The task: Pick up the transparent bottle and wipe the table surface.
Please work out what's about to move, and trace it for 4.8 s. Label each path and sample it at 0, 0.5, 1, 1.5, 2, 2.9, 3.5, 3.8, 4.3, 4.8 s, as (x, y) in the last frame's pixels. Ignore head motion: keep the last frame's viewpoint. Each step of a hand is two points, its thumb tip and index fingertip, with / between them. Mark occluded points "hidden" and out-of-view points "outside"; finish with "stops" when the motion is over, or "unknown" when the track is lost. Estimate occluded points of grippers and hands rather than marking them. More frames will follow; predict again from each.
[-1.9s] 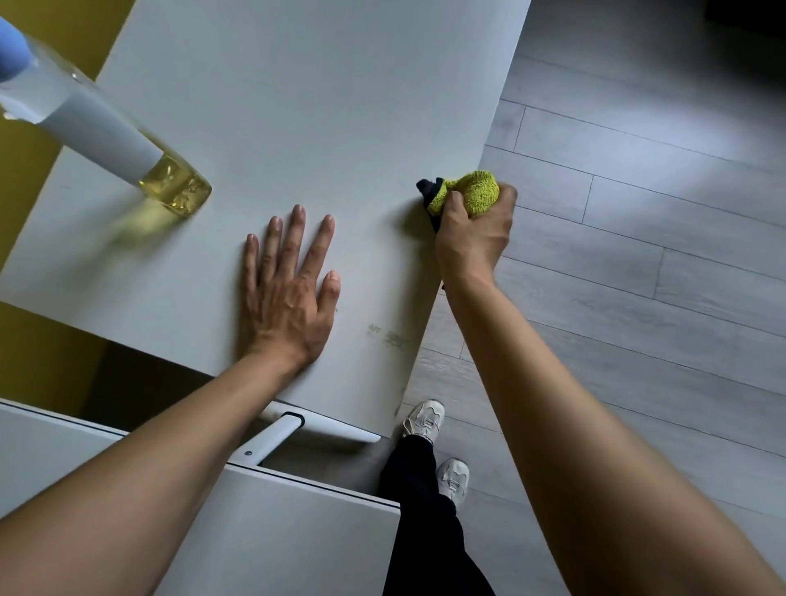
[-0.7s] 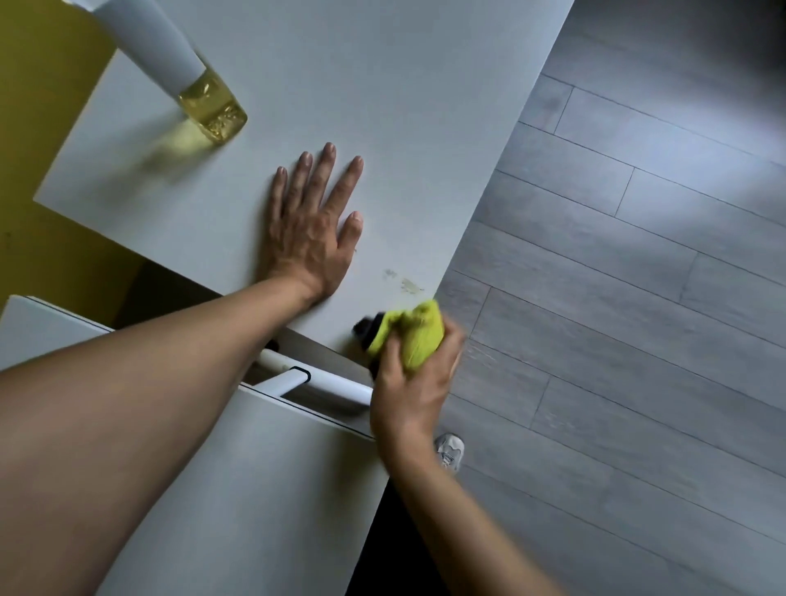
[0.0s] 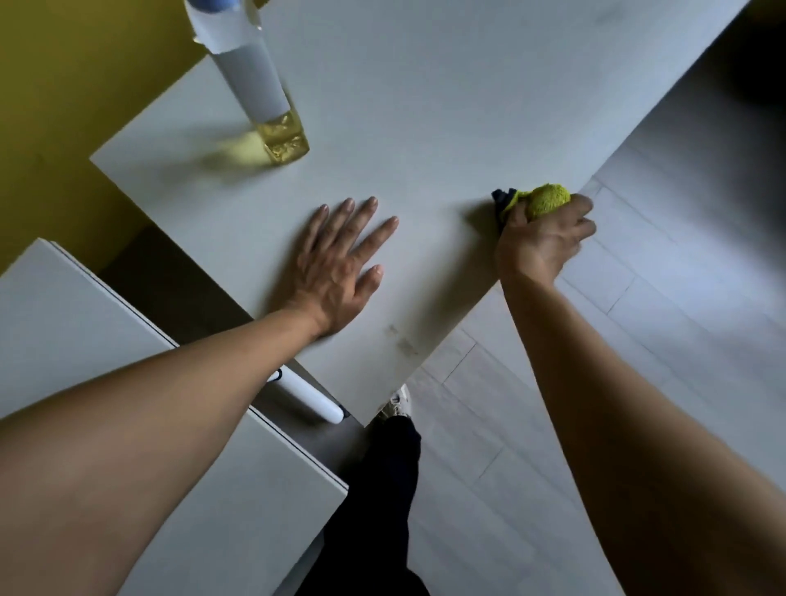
yellow cleaning cloth with black trim: (533, 204) (458, 184) (429, 199) (410, 254) (341, 337) (264, 337) (312, 362) (298, 338) (199, 253) (245, 300)
left hand: (376, 266)/(387, 217) (369, 264)/(378, 216) (336, 261)/(326, 228) (440, 281)/(379, 273) (429, 379)/(378, 400) (437, 342)/(394, 381) (334, 351)/(298, 397) (330, 316)/(279, 359) (217, 248)/(183, 263) (264, 285)/(240, 309)
right hand: (524, 201)/(568, 203) (424, 206)/(449, 176) (425, 187)/(425, 170) (412, 182)/(402, 226) (374, 393)/(314, 360) (273, 348)/(245, 353) (361, 362)/(282, 368) (355, 217)/(310, 210) (355, 209)/(305, 198) (356, 207)/(303, 197)

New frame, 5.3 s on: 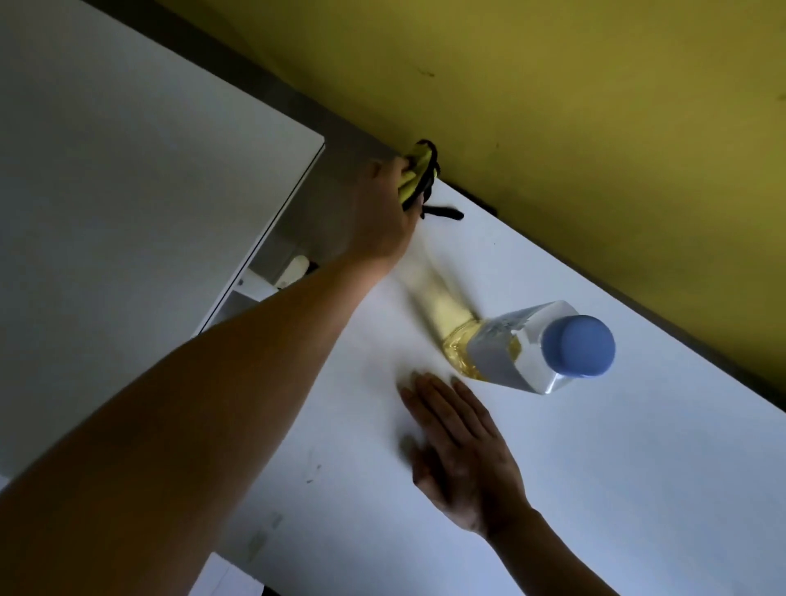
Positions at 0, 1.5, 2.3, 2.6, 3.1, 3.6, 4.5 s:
yellow cleaning cloth with black trim: (416, 176) (374, 234) (402, 205) (366, 260) (476, 226) (447, 201) (482, 224)
transparent bottle with blue cap: (522, 348) (439, 456) stops
left hand: (414, 195)/(404, 170) (381, 255)/(363, 229) (402, 231)/(390, 204) (367, 289)/(359, 252) (468, 248)/(452, 188) (393, 255)/(392, 216) (440, 296)/(445, 251)
right hand: (416, 447)/(412, 389) (439, 468)/(470, 383) (511, 327)/(538, 285) (512, 326)/(536, 283) (529, 303)/(544, 272) (411, 192)/(424, 171) (476, 205)/(483, 196)

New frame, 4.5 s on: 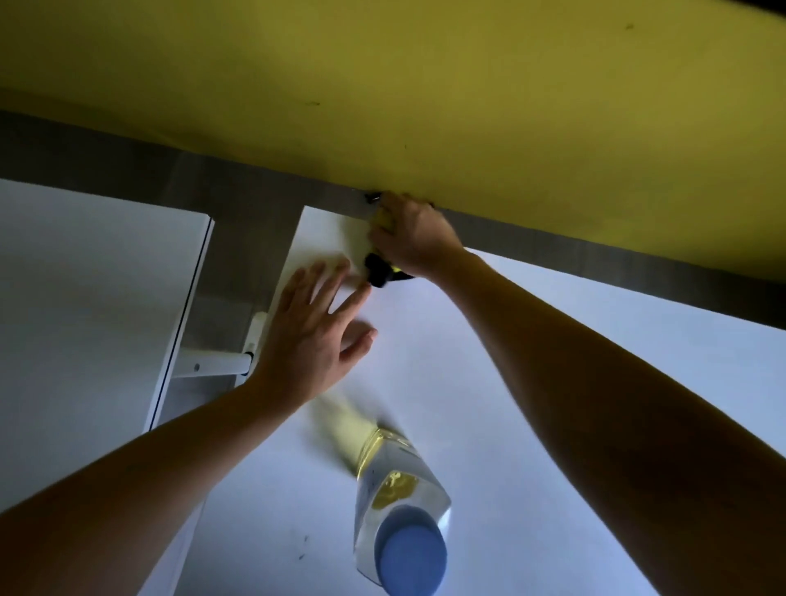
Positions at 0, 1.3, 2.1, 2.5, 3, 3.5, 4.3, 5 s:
yellow cleaning cloth with black trim: (391, 243) (559, 287) (511, 274) (652, 309) (607, 303) (739, 334) (657, 311) (696, 327)
left hand: (370, 329)/(361, 283) (481, 390)/(450, 279) (490, 383)/(446, 275) (515, 372)/(506, 298) (580, 394)/(560, 333) (580, 390)/(557, 331) (582, 391)/(561, 332) (747, 458)/(730, 407)
right hand: (376, 229)/(383, 216) (547, 269)/(546, 268) (504, 260)/(502, 246) (645, 306)/(639, 282) (603, 290)/(591, 276) (740, 316)/(728, 313) (658, 303)/(649, 292) (699, 319)/(684, 297)

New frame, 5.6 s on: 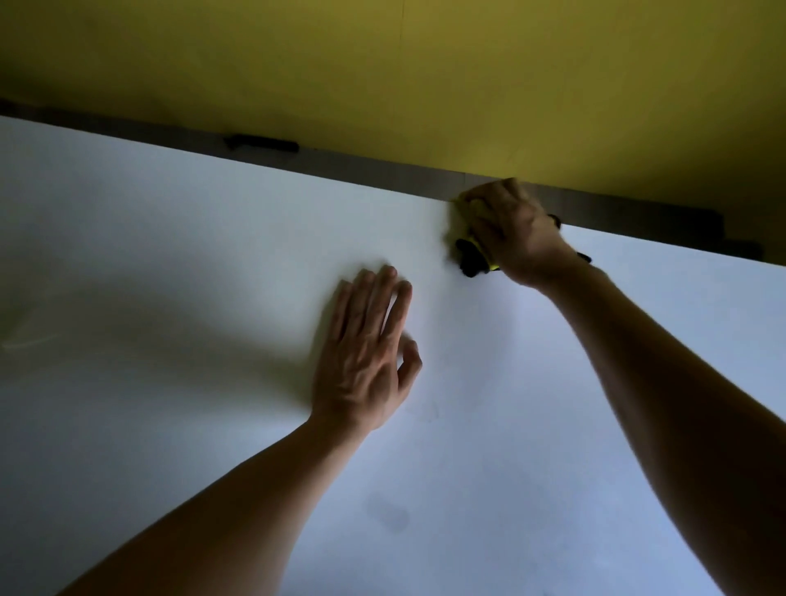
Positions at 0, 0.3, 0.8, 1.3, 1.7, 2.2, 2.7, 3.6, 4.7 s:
yellow cleaning cloth with black trim: (485, 236) (367, 212) (513, 238) (471, 232) (552, 243) (560, 238) (632, 258) (608, 254) (655, 259)
left hand: (398, 334)/(395, 280) (395, 335)/(395, 280) (394, 331)/(396, 279) (395, 333)/(397, 281) (397, 331)/(398, 279) (419, 334)/(415, 285) (565, 340)/(558, 287) (571, 339)/(561, 285) (668, 363)/(664, 319)
right hand: (472, 220)/(464, 204) (349, 201)/(351, 168) (497, 222)/(489, 203) (459, 220)/(459, 201) (550, 227)/(550, 217) (558, 229)/(554, 217) (636, 242)/(632, 229) (609, 241)/(611, 228) (655, 249)/(651, 235)

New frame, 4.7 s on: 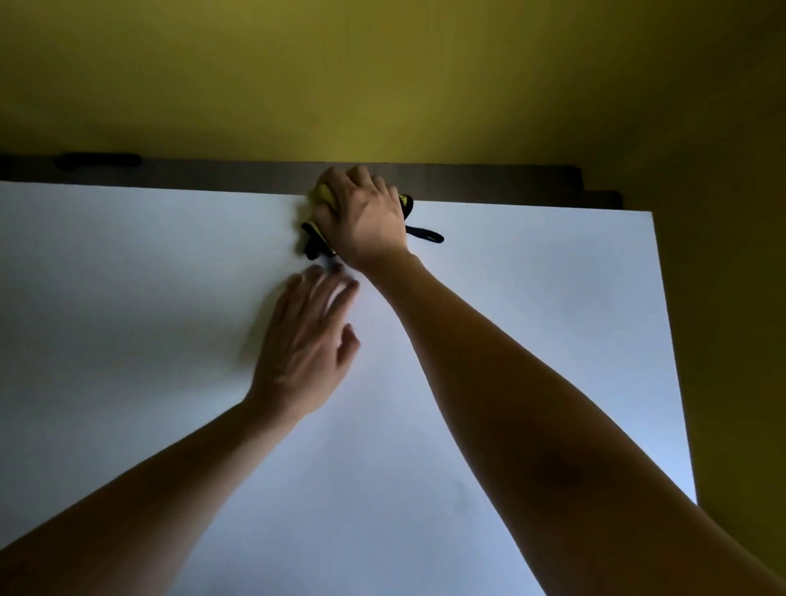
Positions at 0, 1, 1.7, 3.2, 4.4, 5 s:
yellow cleaning cloth with black trim: (338, 215) (494, 220) (499, 221) (681, 502) outside outside
left hand: (340, 318)/(341, 274) (485, 336)/(480, 284) (498, 329)/(506, 278) (493, 408)/(487, 354) outside outside
right hand: (322, 204)/(332, 192) (483, 207)/(489, 196) (493, 209)/(497, 197) (684, 512)/(704, 497) outside outside

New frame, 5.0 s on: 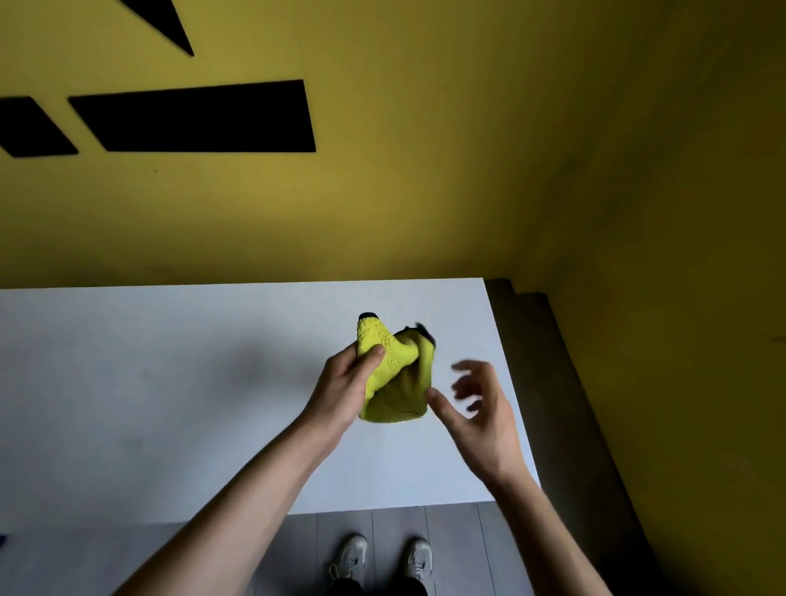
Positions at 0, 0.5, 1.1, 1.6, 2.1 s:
yellow cleaning cloth with black trim: (395, 371) (389, 381) (403, 324) (399, 384) (399, 378)
left hand: (382, 347)/(393, 349) (382, 294)/(377, 317) (369, 347)/(369, 345) (372, 371)/(369, 369) (371, 430)/(373, 406)
right hand: (428, 394)/(450, 368) (429, 352)/(422, 339) (441, 358)/(443, 348) (436, 399)/(436, 393) (416, 444)/(414, 407)

